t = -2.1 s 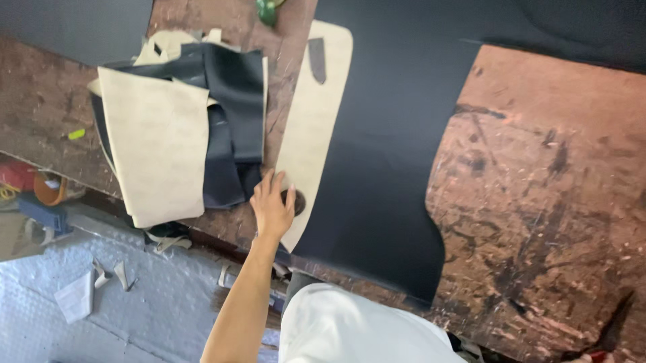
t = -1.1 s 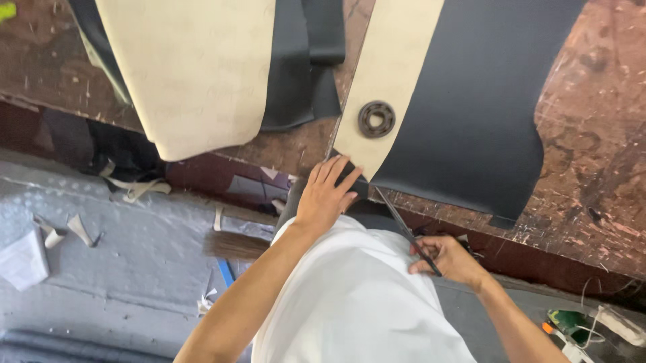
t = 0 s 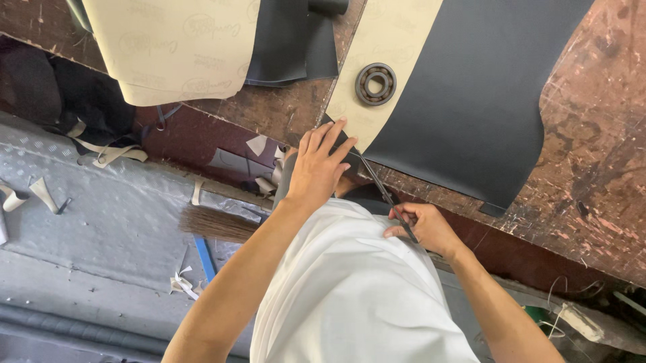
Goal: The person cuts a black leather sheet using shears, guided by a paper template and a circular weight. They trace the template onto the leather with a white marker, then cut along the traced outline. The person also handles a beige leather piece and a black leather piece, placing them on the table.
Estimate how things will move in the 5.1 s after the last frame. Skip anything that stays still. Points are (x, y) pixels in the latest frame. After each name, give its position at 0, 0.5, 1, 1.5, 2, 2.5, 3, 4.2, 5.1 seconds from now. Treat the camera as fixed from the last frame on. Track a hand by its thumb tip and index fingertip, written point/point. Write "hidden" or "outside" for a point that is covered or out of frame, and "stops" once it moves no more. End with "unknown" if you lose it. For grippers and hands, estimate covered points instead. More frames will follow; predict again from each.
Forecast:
shears with red and black handles: (386, 195) (380, 187) (374, 175) (370, 163) (370, 176) (357, 207) (338, 188) (354, 177) (366, 167)
left hand: (345, 168)/(354, 140) (347, 168)/(347, 119) (350, 166)/(300, 113) (352, 167)/(303, 114) (356, 177)/(309, 114) (364, 127)/(402, 82) (344, 134)/(392, 85) (345, 136)/(390, 95) (345, 137)/(364, 104)
right hand: (383, 237)/(391, 223) (378, 227)/(386, 215) (375, 215)/(380, 203) (377, 201)/(381, 188) (379, 214)/(384, 202) (327, 253)/(330, 242) (284, 213)/(296, 208) (301, 205)/(312, 206) (310, 198)/(322, 199)

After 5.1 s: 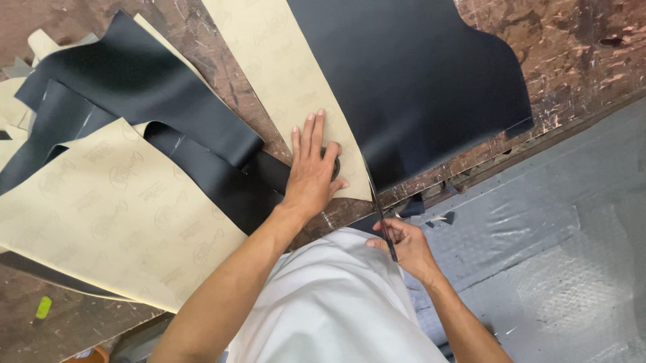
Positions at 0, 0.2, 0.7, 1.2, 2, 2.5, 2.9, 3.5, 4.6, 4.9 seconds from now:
shears with red and black handles: (381, 212) (381, 211) (382, 203) (378, 187) (372, 166) (366, 151) (362, 140) (355, 121) (340, 89) (333, 73)
left hand: (347, 185)/(337, 155) (348, 186)/(340, 148) (349, 188)/(339, 126) (349, 188)/(336, 122) (350, 189)/(333, 121) (351, 189)/(334, 122) (350, 189)/(336, 125) (320, 172)/(324, 125) outside outside
right hand: (367, 243)/(376, 233) (370, 245)/(376, 235) (370, 237)/(379, 226) (368, 222)/(377, 211) (362, 202)/(373, 192) (357, 186)/(366, 176) (351, 173)/(362, 162) (346, 160)/(356, 150) (331, 130)/(341, 120) (325, 115)/(333, 105)

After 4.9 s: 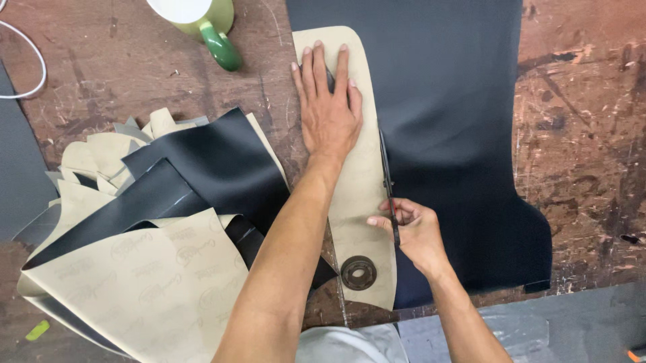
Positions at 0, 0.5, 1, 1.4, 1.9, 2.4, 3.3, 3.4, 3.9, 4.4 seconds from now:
shears with red and black handles: (388, 185) (386, 173) (384, 149) (383, 130) (388, 115) (397, 95) (415, 50) (417, 43) (413, 25) (404, 18)
right hand: (370, 220)/(378, 210) (369, 208)/(379, 198) (368, 184)/(377, 176) (368, 166)/(377, 159) (374, 154)/(383, 148) (392, 141)/(398, 133) (438, 92)/(437, 80) (442, 84)/(441, 70) (447, 61)/(442, 45) (442, 50)/(436, 30)

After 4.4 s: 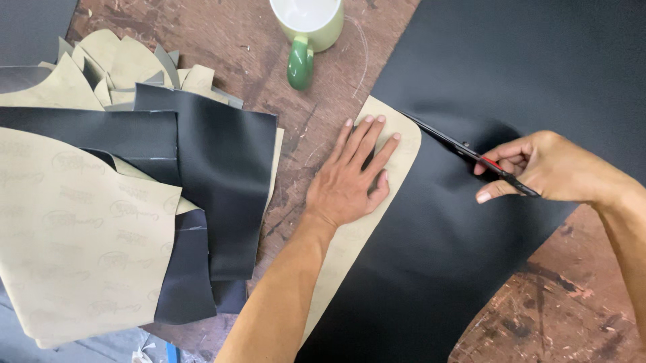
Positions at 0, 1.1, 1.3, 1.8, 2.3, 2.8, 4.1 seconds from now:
shears with red and black handles: (466, 150) (441, 133) (445, 129) (565, 294) (556, 329) stops
round metal bearing weight: (267, 327) (267, 327) (267, 327) (267, 327) (267, 327) (295, 319) hidden
long beige template strip: (345, 242) (345, 242) (345, 242) (345, 242) (345, 242) (331, 248) outside
left hand: (384, 174)/(399, 134) (384, 173)/(400, 134) (386, 173)/(400, 134) (385, 164)/(403, 126) (330, 140)/(361, 107) (341, 225)/(336, 182) outside
right hand: (477, 197)/(484, 175) (455, 179)/(459, 157) (462, 177)/(467, 154) (535, 324)/(558, 312) (291, 350)/(315, 316) (283, 325)/(315, 304) outside

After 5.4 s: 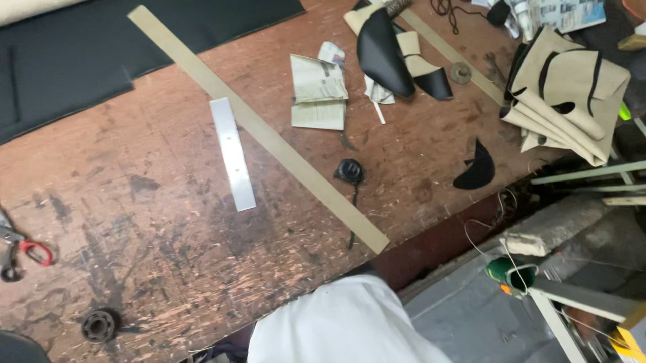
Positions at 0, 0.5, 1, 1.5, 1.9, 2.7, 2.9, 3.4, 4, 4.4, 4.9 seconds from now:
wide beige-backed leather piece with concave sides: (358, 19) (358, 19) (358, 19) (415, 16) (380, 144) (204, 342) outside outside outside (3, 340) outside
rounded black leather piece with beige back: (383, 54) (383, 54) (381, 54) (453, 27) (427, 156) (290, 211) (260, 233) (216, 236) (237, 212) (206, 234) (206, 234)
right hand: (594, 250)/(607, 241) (565, 168)/(582, 153) (402, 110)/(400, 77) (455, 4)/(450, 1) (396, 126)/(390, 121) (288, 187)/(287, 186) (259, 204)/(264, 199) (237, 204)/(244, 198) (251, 175)/(254, 162) (161, 245)/(154, 227) outside

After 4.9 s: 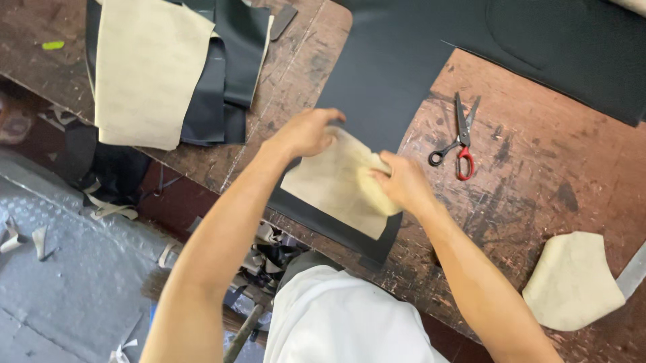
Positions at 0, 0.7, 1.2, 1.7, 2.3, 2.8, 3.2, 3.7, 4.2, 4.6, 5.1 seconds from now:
wide beige-backed leather piece with concave sides: (341, 182) (345, 182) (370, 218) (366, 235) (347, 180) (345, 174) (351, 200) (389, 188) (604, 149) stops
rounded black leather piece with beige back: (572, 282) (572, 282) (572, 282) (572, 282) (572, 282) (572, 282) (572, 282) (572, 282) (572, 282) (562, 268) (554, 271)
left hand: (328, 142)/(339, 118) (338, 227)/(322, 194) (358, 172)/(349, 136) (360, 183)/(356, 164) (341, 145)/(331, 112) (356, 206)/(342, 172) (358, 237)/(350, 202) (354, 226)/(350, 195) (356, 217)/(351, 191) (465, 148)/(471, 123) (527, 70)/(531, 32)
right hand: (370, 173)/(380, 162) (385, 151)/(386, 140) (343, 271)/(340, 264) (410, 244)/(409, 236) (408, 251)/(406, 244) (400, 249)/(399, 240) (384, 221)/(394, 219) (456, 194)/(457, 194) (555, 277)/(579, 266) (527, 289)/(532, 273) (639, 275)/(636, 265)

